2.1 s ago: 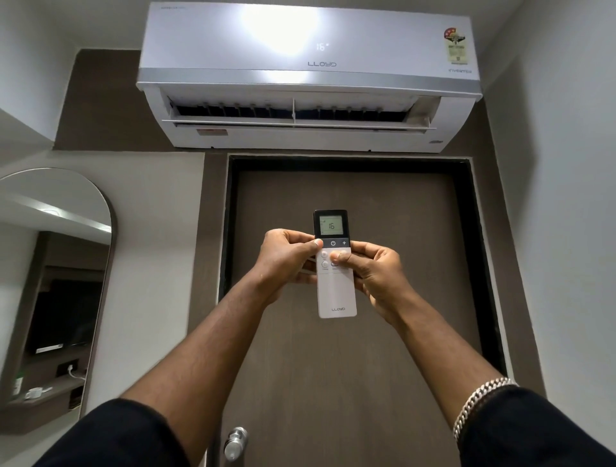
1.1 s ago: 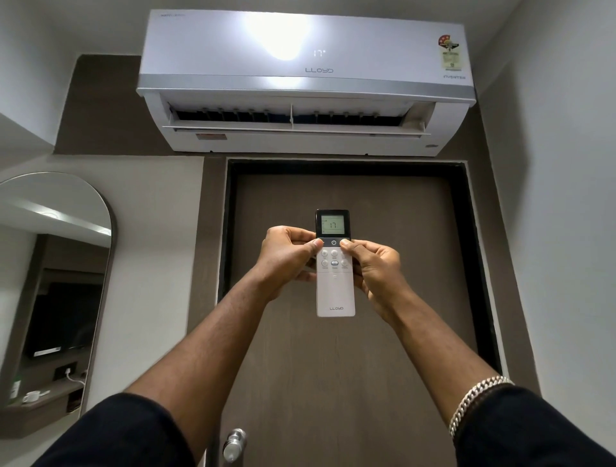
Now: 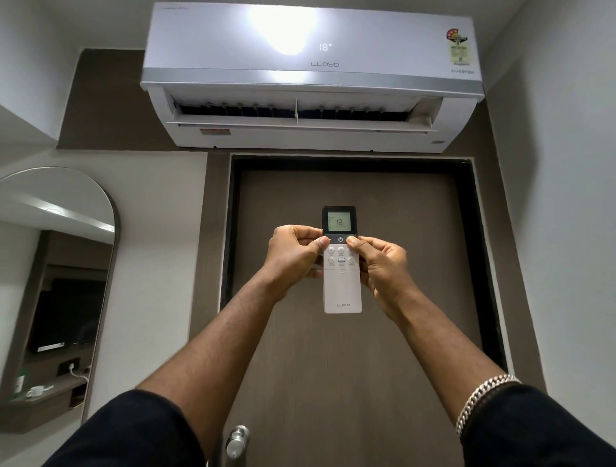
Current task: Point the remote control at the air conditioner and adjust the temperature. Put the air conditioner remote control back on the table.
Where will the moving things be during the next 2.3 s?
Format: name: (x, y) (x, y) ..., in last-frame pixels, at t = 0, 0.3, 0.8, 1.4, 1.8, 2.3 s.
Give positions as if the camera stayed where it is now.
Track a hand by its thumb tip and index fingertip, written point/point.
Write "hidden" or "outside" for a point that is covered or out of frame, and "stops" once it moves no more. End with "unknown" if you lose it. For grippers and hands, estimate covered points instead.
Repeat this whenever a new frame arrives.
white and black remote control: (341, 260) (343, 259) (342, 258) (374, 353) outside hidden
left hand: (328, 239)/(323, 238) (329, 240)/(323, 236) (328, 239)/(325, 236) (367, 340)/(365, 336) outside unknown
right hand: (350, 239)/(345, 241) (353, 239)/(347, 242) (352, 239)/(348, 241) (389, 349)/(386, 351) outside unknown

